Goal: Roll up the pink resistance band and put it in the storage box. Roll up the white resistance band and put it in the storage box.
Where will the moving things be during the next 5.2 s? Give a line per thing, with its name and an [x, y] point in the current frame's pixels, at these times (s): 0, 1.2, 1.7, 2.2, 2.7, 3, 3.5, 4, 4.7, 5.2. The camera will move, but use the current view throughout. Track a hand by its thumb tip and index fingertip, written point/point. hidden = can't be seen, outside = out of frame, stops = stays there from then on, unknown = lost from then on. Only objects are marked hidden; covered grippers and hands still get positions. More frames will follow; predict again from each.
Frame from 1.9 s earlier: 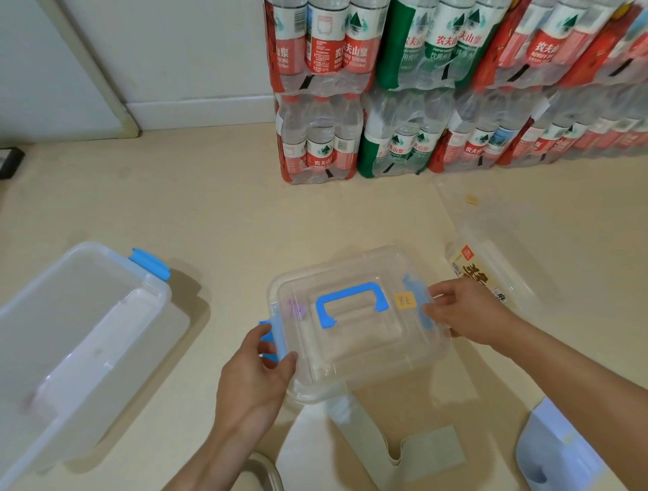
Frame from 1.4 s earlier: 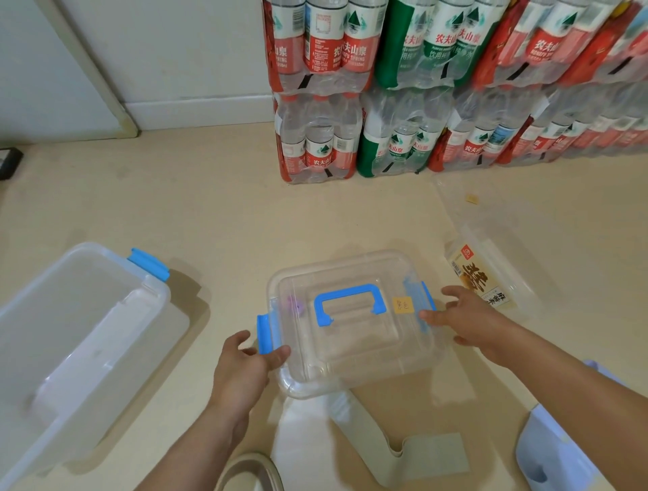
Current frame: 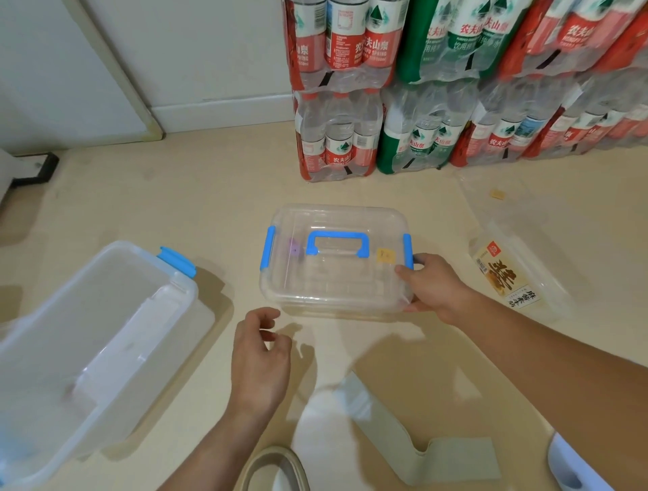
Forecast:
clear storage box with blue handle and latches: [337, 257] [323, 265] stops
white resistance band: [415, 458] [406, 464] outside hidden hidden hidden hidden hidden hidden hidden
left hand: [279, 337]/[281, 312] [351, 423]/[359, 393] [408, 371]/[454, 356] unknown
right hand: [396, 267]/[402, 260] [389, 424]/[388, 395] [410, 398]/[383, 337] unknown

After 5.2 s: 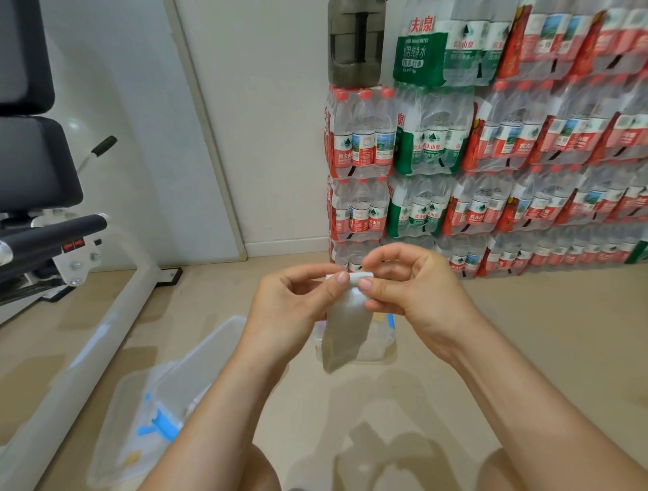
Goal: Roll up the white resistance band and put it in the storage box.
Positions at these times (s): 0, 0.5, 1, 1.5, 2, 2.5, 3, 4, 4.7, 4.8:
white resistance band: [346, 318] [332, 345] [337, 309] [334, 336] [347, 342] [338, 328] [334, 335] [327, 326] [344, 333] [346, 325]
left hand: [349, 276]/[352, 270] [320, 261]/[333, 255] [322, 263]/[327, 250] [321, 277]/[339, 267] [338, 277]/[342, 263] [336, 285]/[343, 266] [334, 279]/[335, 263] [337, 274]/[335, 264] [335, 282]/[336, 266] [334, 273]/[332, 262]
right hand: [357, 284]/[362, 268] [327, 280]/[314, 266] [337, 270]/[324, 284] [333, 272]/[326, 272] [345, 269]/[327, 274] [341, 274]/[332, 266] [350, 271]/[339, 262] [347, 268]/[344, 257] [337, 280]/[343, 273] [343, 278]/[349, 269]

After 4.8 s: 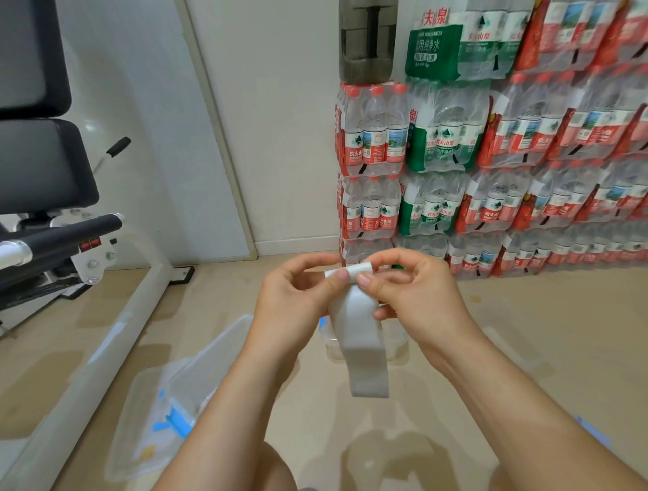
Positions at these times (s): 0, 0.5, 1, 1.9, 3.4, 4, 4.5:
white resistance band: [359, 326] [358, 322] [343, 317] [355, 320] [354, 298] [369, 309] [367, 308]
right hand: [357, 278]/[363, 269] [357, 278]/[358, 258] [357, 268]/[353, 259] [358, 279]/[355, 260] [362, 262]/[349, 247] [369, 262]/[367, 244] [366, 270]/[366, 256]

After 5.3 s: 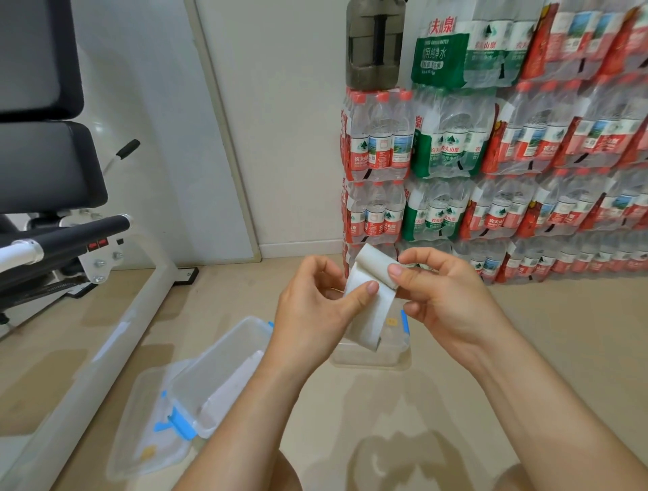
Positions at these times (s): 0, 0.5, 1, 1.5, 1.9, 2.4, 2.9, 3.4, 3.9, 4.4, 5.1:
white resistance band: [371, 294] [365, 294] [365, 293] [368, 300] [362, 298] [361, 291] [360, 296] [368, 286] [368, 281] [357, 279] [376, 308]
left hand: [379, 283]/[346, 280] [359, 268]/[354, 286] [349, 272]/[340, 264] [361, 274]/[358, 260] [356, 284]/[353, 256] [349, 285]/[357, 264] [352, 283]/[357, 263] [363, 284]/[360, 266] [361, 312]/[373, 253] [361, 283]/[367, 267] [398, 336]/[397, 266]
right hand: [386, 271]/[396, 260] [378, 275]/[366, 258] [373, 278]/[362, 256] [372, 289]/[365, 255] [376, 278]/[365, 262] [368, 287]/[367, 260] [364, 279]/[356, 275] [368, 282]/[368, 265] [369, 287]/[371, 263] [367, 271]/[358, 265] [371, 297]/[375, 251]

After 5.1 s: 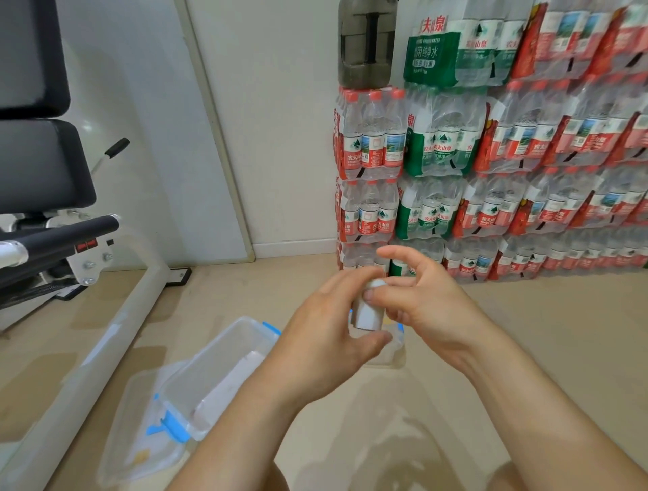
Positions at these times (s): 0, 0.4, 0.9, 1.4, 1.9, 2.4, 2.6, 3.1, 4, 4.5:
white resistance band: [370, 307] [369, 312] [440, 304] outside [590, 305] [529, 329] [509, 338] [476, 347] [460, 345] [463, 348]
left hand: [392, 334]/[390, 264] [395, 325]/[387, 267] [461, 317]/[447, 278] outside [594, 314]/[612, 302] [467, 346]/[476, 348] [475, 365]/[492, 370] [462, 351]/[465, 337] [465, 356]/[469, 342] [460, 347]/[472, 340]
right hand: [365, 296]/[368, 250] [354, 295]/[356, 273] [425, 301]/[410, 292] outside [621, 304]/[621, 284] [528, 323]/[530, 319] [509, 332]/[512, 326] [475, 344]/[481, 338] [459, 339]/[464, 341] [467, 342]/[466, 343]

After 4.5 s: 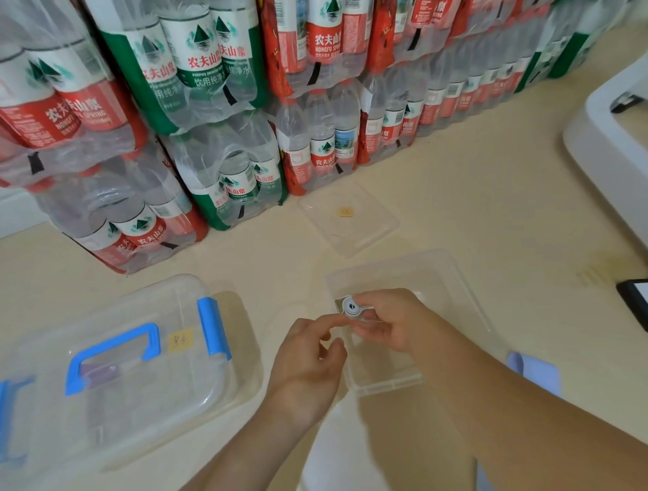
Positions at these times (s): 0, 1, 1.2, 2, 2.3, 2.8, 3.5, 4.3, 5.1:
white resistance band: [350, 307] [365, 303] stops
clear lid with yellow sticker: [346, 214] [346, 214] [346, 214] [346, 214] [349, 211] [365, 182] [424, 317] [406, 307] [407, 310]
left hand: [342, 336]/[360, 317] [341, 328]/[362, 311] [332, 313]/[349, 296] [338, 234]/[340, 241] [341, 238]/[343, 238] [336, 202]/[329, 195] [333, 256]/[324, 244] [347, 328]/[334, 314] [368, 373]/[354, 371]
right hand: [352, 304]/[352, 304] [370, 319]/[379, 290] [386, 301]/[394, 300] [376, 206]/[387, 214] [384, 207]/[391, 208] [404, 180]/[405, 173] [512, 292]/[495, 288] [473, 273]/[462, 265] [483, 324]/[486, 336]

